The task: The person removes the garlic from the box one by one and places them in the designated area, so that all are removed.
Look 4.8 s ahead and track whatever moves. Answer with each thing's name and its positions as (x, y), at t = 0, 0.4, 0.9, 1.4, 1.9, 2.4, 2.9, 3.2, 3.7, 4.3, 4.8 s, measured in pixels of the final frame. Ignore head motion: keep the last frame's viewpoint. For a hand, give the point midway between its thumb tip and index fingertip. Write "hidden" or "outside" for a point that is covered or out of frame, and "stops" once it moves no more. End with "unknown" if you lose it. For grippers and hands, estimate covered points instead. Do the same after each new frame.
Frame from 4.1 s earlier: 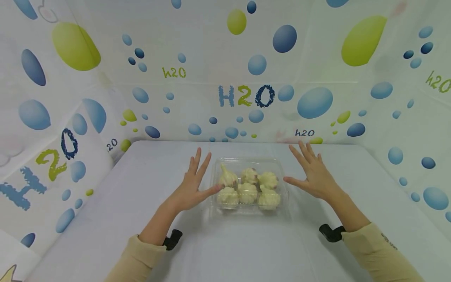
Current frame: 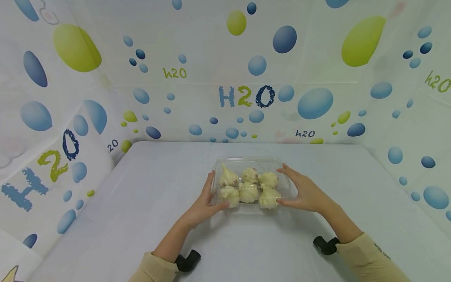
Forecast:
right hand: (271, 185) (272, 183) (270, 177) (268, 170) (276, 160) (276, 138) (273, 135) (273, 134) (274, 136) (271, 144) (272, 148)

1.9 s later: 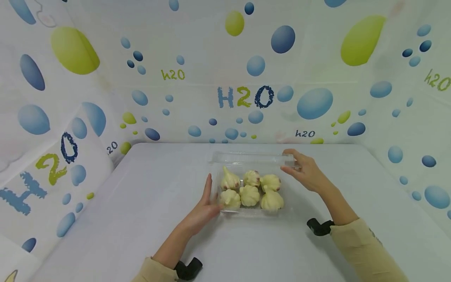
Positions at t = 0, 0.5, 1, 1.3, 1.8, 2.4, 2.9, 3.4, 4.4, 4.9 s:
right hand: (276, 160) (275, 139) (272, 135) (272, 134) (273, 137) (271, 144) (271, 149) (272, 149) (273, 146) (267, 148)

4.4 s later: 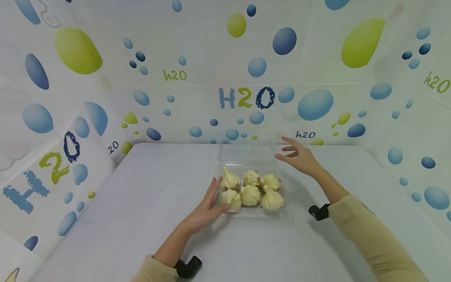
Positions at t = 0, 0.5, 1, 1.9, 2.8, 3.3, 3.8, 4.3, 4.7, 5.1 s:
right hand: (274, 147) (268, 149) (260, 153) (239, 163) (224, 168) (220, 170) (218, 173) (217, 176) stops

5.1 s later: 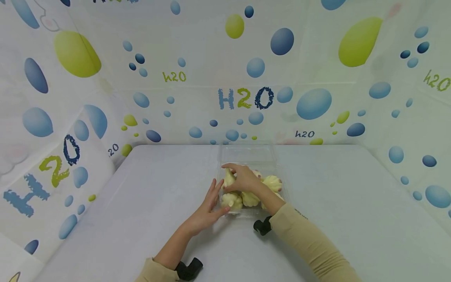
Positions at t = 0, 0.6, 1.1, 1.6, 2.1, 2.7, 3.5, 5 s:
garlic bulb with long stem: (230, 180) (233, 178) (238, 174) (243, 172) (253, 170) (266, 168) (286, 166) (306, 168)
right hand: (217, 178) (222, 172) (227, 168) (233, 167) (243, 164) (257, 162) (278, 159) (299, 160)

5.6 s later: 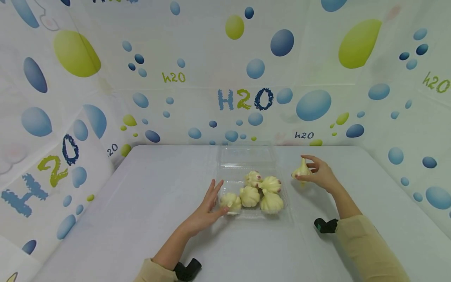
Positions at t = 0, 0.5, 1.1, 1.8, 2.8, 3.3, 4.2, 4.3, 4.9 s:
right hand: (294, 166) (291, 169) (290, 169) (292, 168) (303, 159) (297, 153) (275, 157) (273, 157) (260, 160)

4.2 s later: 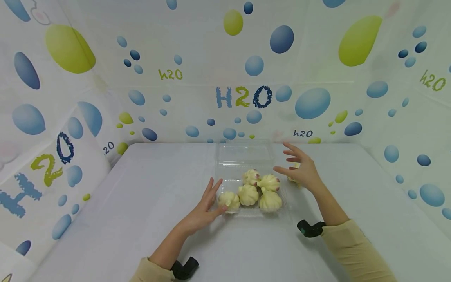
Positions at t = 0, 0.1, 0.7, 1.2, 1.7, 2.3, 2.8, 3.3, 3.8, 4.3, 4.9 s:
garlic bulb with purple marks: (252, 178) (252, 178) (252, 178) (252, 178) (252, 178) (251, 178) (250, 180) (249, 180) (249, 177) (250, 171) (256, 162)
right hand: (274, 155) (271, 155) (258, 158) (250, 161) (244, 165) (242, 174) (243, 177) (243, 179) (242, 177) (243, 170) (249, 161)

